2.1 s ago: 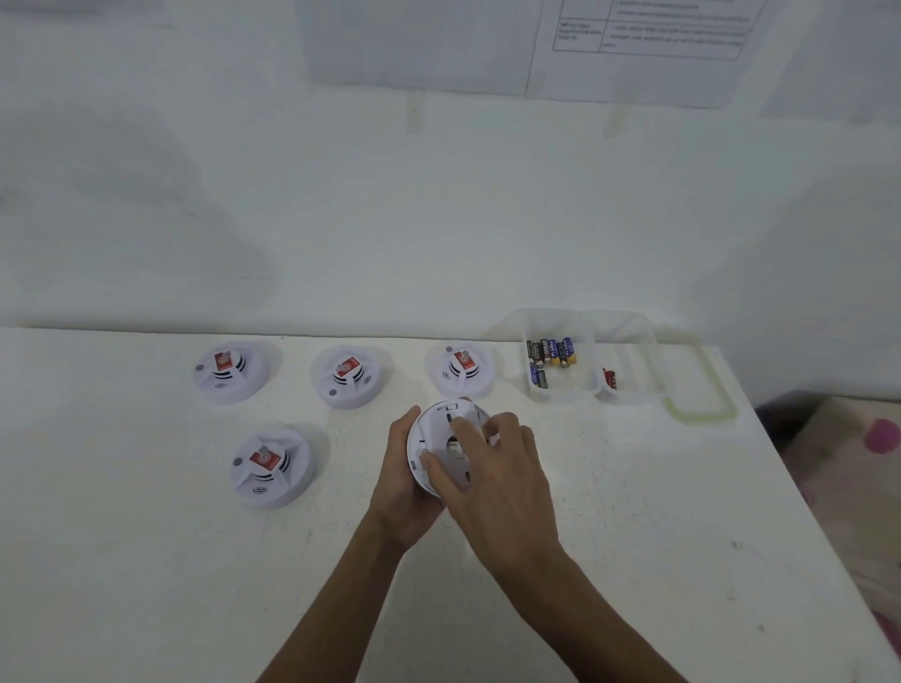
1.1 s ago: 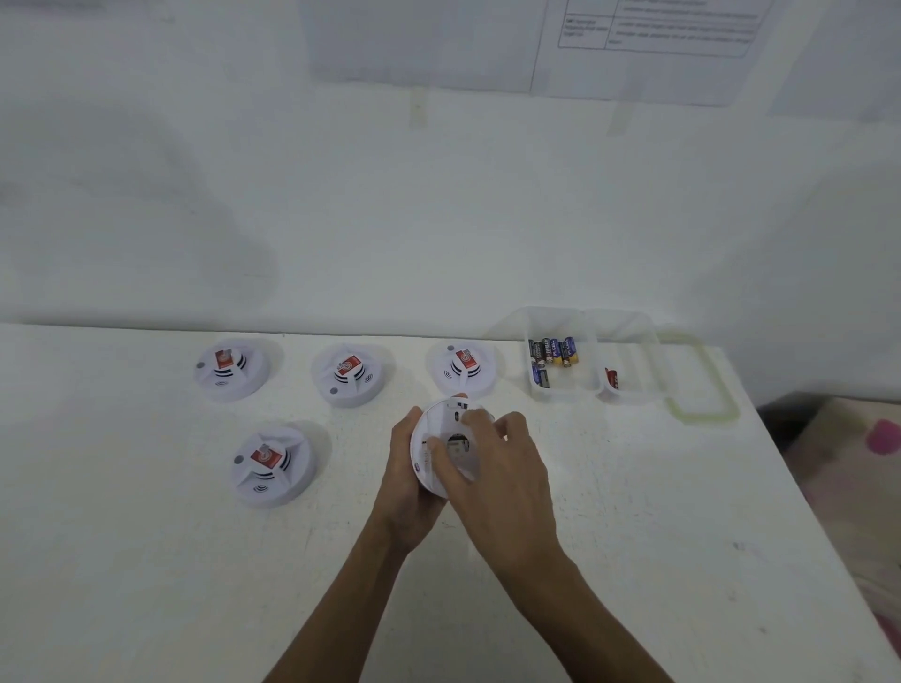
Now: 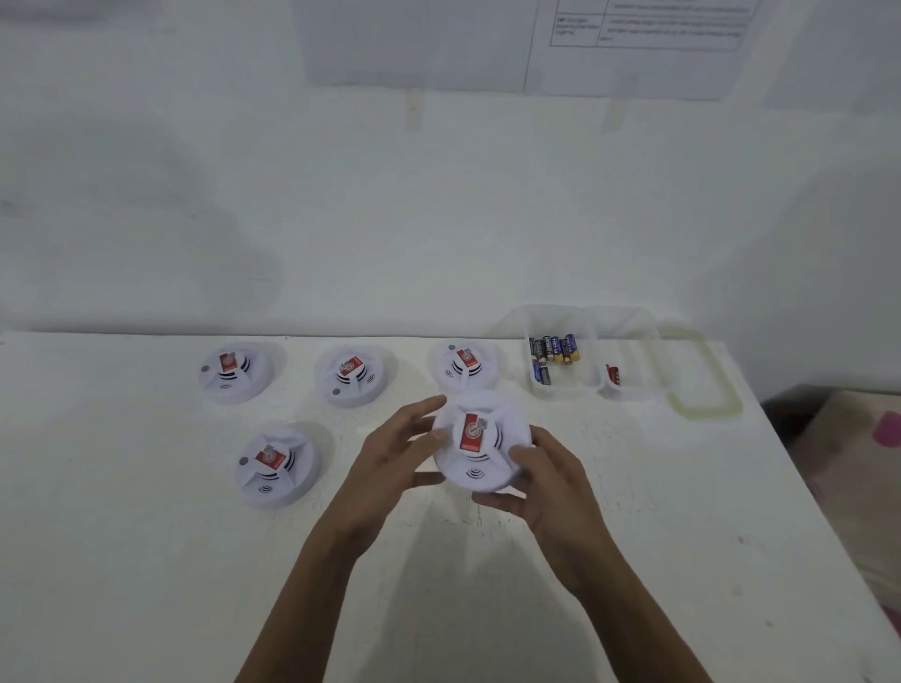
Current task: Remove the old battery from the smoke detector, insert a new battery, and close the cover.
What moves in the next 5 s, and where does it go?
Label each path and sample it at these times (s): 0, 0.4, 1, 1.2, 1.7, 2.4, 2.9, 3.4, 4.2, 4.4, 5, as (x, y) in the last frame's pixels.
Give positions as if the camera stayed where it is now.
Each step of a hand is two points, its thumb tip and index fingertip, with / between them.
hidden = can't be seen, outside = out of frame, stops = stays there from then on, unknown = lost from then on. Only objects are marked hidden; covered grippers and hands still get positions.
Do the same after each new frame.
left hand: (446, 426)/(451, 399) (447, 441)/(449, 409) (442, 442)/(444, 415) (437, 445)/(444, 415) (438, 447)/(444, 415) (439, 449)/(443, 415) (442, 454)/(445, 419) stops

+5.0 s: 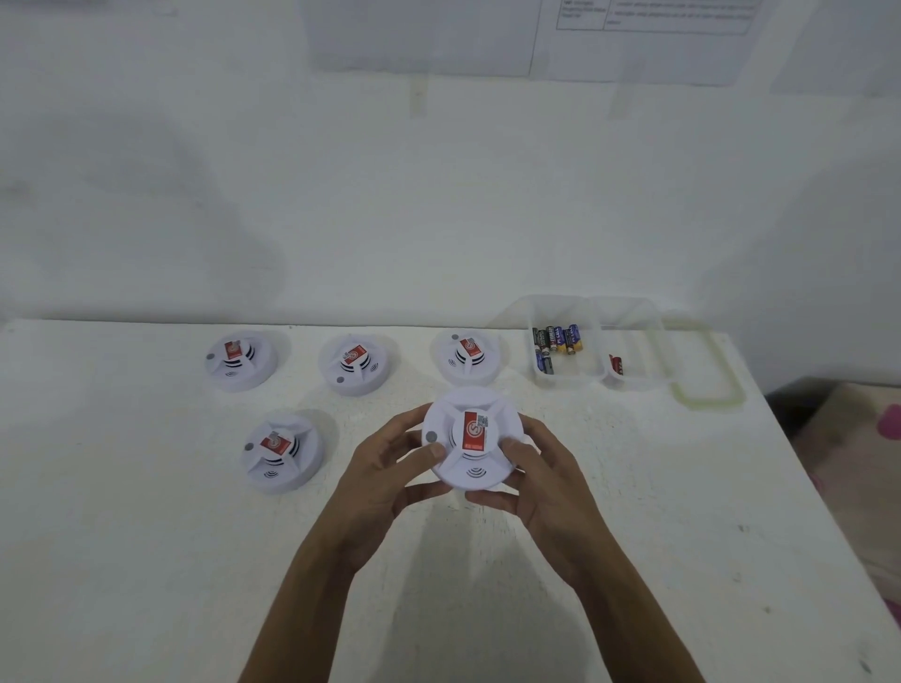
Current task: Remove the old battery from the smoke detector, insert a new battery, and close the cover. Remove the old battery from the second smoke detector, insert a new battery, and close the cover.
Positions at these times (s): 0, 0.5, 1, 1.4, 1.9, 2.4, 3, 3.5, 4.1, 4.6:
round white smoke detector: (473, 437) (455, 440) (411, 447) (411, 452) (389, 458) (376, 470) (376, 470) hidden hidden hidden
round white smoke detector: (282, 452) (282, 452) (282, 452) (282, 452) (276, 451) (280, 452) (340, 435) (417, 441) (461, 446) (449, 443)
white plastic cover plate: hidden hidden hidden hidden hidden hidden hidden (368, 526) (509, 477) (481, 455)
left hand: (447, 445)/(445, 409) (429, 447)/(431, 410) (392, 453)/(392, 436) (395, 451)/(398, 442) (316, 451)/(318, 431) (292, 448)/(265, 439) (330, 415)/(330, 394) (394, 411)/(434, 398) (428, 428)/(483, 408) (406, 448)/(456, 408)
right hand: (498, 439)/(494, 414) (483, 439)/(482, 419) (439, 442)/(447, 430) (442, 448)/(449, 445) (411, 430)/(414, 411) (339, 466)/(333, 472) (388, 431)/(364, 416) (467, 440)/(438, 427) (432, 448)/(495, 395) (418, 444)/(479, 390)

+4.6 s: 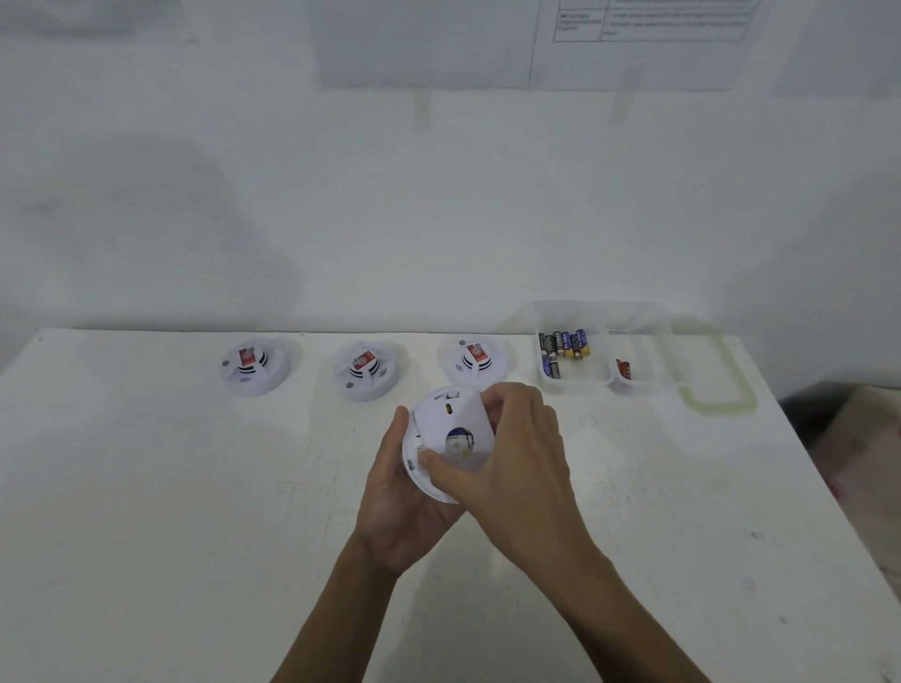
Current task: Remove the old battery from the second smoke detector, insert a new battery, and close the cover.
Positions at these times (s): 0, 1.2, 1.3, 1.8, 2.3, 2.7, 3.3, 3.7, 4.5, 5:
round white smoke detector: (452, 444) (431, 444) (431, 445) (432, 447) (436, 444) (441, 448) (436, 442) (438, 447) (443, 469) (422, 466)
white plastic cover plate: (459, 441) (521, 494) (521, 495) (531, 505) stops
blue and yellow battery: hidden (430, 428) (430, 428) (431, 429) (435, 428) (444, 432) (446, 424) (474, 416) (476, 408) (477, 403)
left hand: (408, 448)/(460, 411) (408, 416)/(469, 416) (407, 417)/(469, 416) (407, 416)/(468, 414) (408, 424)/(459, 414) (405, 449)/(452, 419) (394, 454)/(448, 419) (389, 422)/(441, 405) (409, 424)/(446, 430) (383, 430)/(447, 426)
right hand: (421, 444)/(481, 392) (502, 531)/(517, 497) (504, 528)/(518, 501) (513, 443)/(514, 442) (446, 432)/(461, 419) (447, 420)/(471, 415) (445, 411)/(474, 412) (466, 419)/(453, 419) (432, 437)/(406, 429) (440, 421)/(436, 401)

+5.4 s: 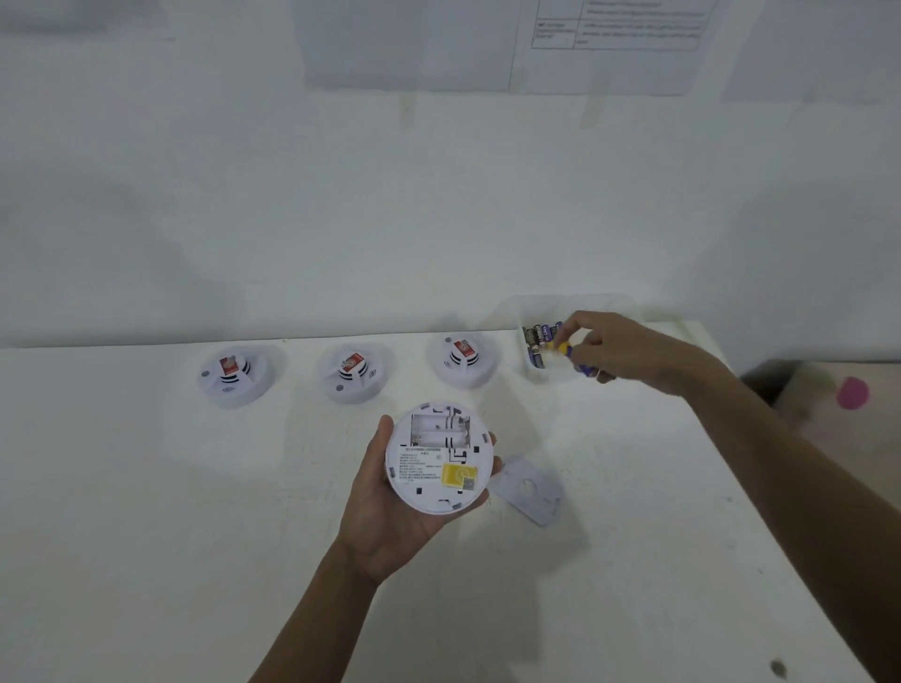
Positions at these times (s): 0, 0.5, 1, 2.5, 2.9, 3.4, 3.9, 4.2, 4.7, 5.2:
round white smoke detector: (439, 456) (471, 435) (480, 424) (468, 423) (463, 426) (455, 426) (451, 428) (451, 426) (426, 434) (389, 451)
blue and yellow battery: (587, 369) (634, 345) (621, 363) (618, 356) stops
blue and yellow battery: (562, 346) (620, 323) hidden (612, 357) stops
black and silver battery: hidden hidden hidden hidden hidden hidden (553, 319) (561, 315) (499, 343) (387, 411)
left hand: (414, 422)/(473, 428) (444, 400)/(505, 405) (457, 392)/(508, 396) (444, 393)/(494, 391) (438, 399)/(486, 398) (430, 400)/(477, 398) (427, 400)/(472, 400) (426, 400)/(475, 397) (400, 406)/(458, 404) (362, 422)/(420, 415)
right hand: (574, 357)/(560, 351) (629, 332)/(619, 323) (618, 354)/(620, 356) (537, 360)/(544, 342) (553, 332)/(555, 330) (575, 341)/(564, 336) (549, 337)/(557, 323) (570, 320)/(556, 315) (509, 345)/(500, 327) (400, 412)/(392, 399)

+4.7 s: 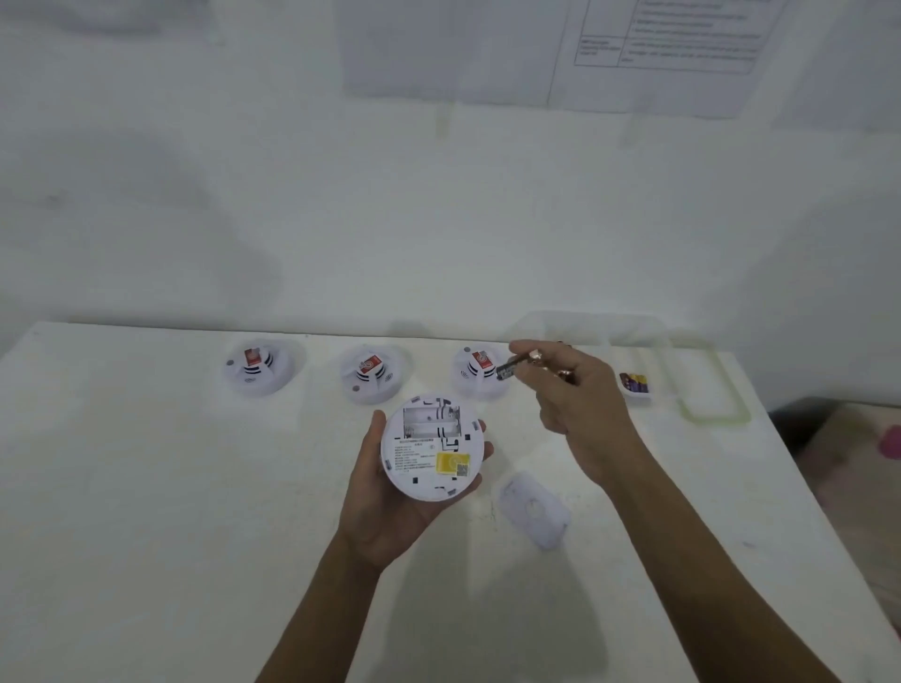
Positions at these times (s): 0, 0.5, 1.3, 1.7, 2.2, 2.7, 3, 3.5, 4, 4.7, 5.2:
round white smoke detector: (432, 448) (393, 463) (356, 468) (370, 459) (366, 454) (357, 452) (356, 445) (368, 442) (368, 447) (366, 459) (373, 467)
white plastic cover plate: (534, 510) (534, 510) (534, 510) (534, 510) (534, 510) (534, 510) (534, 510) (534, 510) (534, 510) (524, 501) (521, 493)
black and silver battery: (512, 365) (392, 426) (370, 422) (373, 423) (366, 422) (360, 418) (357, 412) (369, 408) (373, 414) (368, 427) (374, 434)
black and silver battery: hidden (448, 444) hidden hidden (387, 435) (368, 432) (368, 424) (358, 422) (363, 428) (366, 442) (373, 450)
left hand: (408, 417)/(467, 420) (368, 431)/(428, 428) (308, 462)/(378, 437) (333, 425)/(389, 418) (336, 425)/(400, 419) (327, 423)/(394, 417) (311, 417)/(383, 403) (337, 415)/(397, 411) (344, 418)/(404, 415) (337, 426)/(408, 433) (345, 435)/(415, 439)
right hand: (523, 368)/(514, 348) (405, 428)/(398, 414) (375, 460)/(352, 430) (365, 454)/(346, 410) (377, 440)/(366, 404) (377, 440)/(386, 421) (388, 432)/(397, 421) (376, 435)/(392, 425) (377, 449)/(391, 441) (519, 486)/(528, 512) (521, 500)/(534, 510)

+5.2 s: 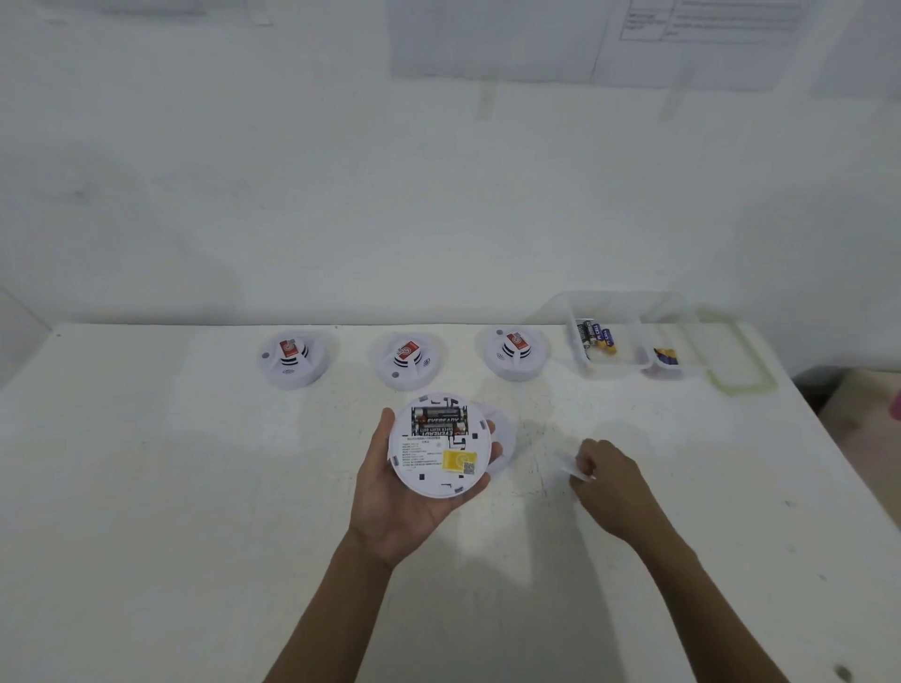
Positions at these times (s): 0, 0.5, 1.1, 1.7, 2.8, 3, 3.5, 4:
round white smoke detector: (439, 445) (449, 441) (468, 438) (471, 435) (470, 442) (473, 449) (465, 452) (472, 447)
white plastic cover plate: (572, 466) (564, 426) (499, 426) (492, 420) hidden hidden hidden hidden
left hand: (410, 414)/(477, 415) (419, 414)/(483, 409) (437, 412)/(486, 411) (440, 409)/(488, 404) (438, 419)/(443, 400) (437, 443)/(444, 402) (425, 447)/(435, 423) (435, 443)/(443, 418)
right hand: (575, 472)/(593, 480) (505, 449)/(546, 440) (436, 451)/(481, 408) (432, 436)/(479, 401) (497, 446)/(484, 431) (501, 436)/(483, 428) stops

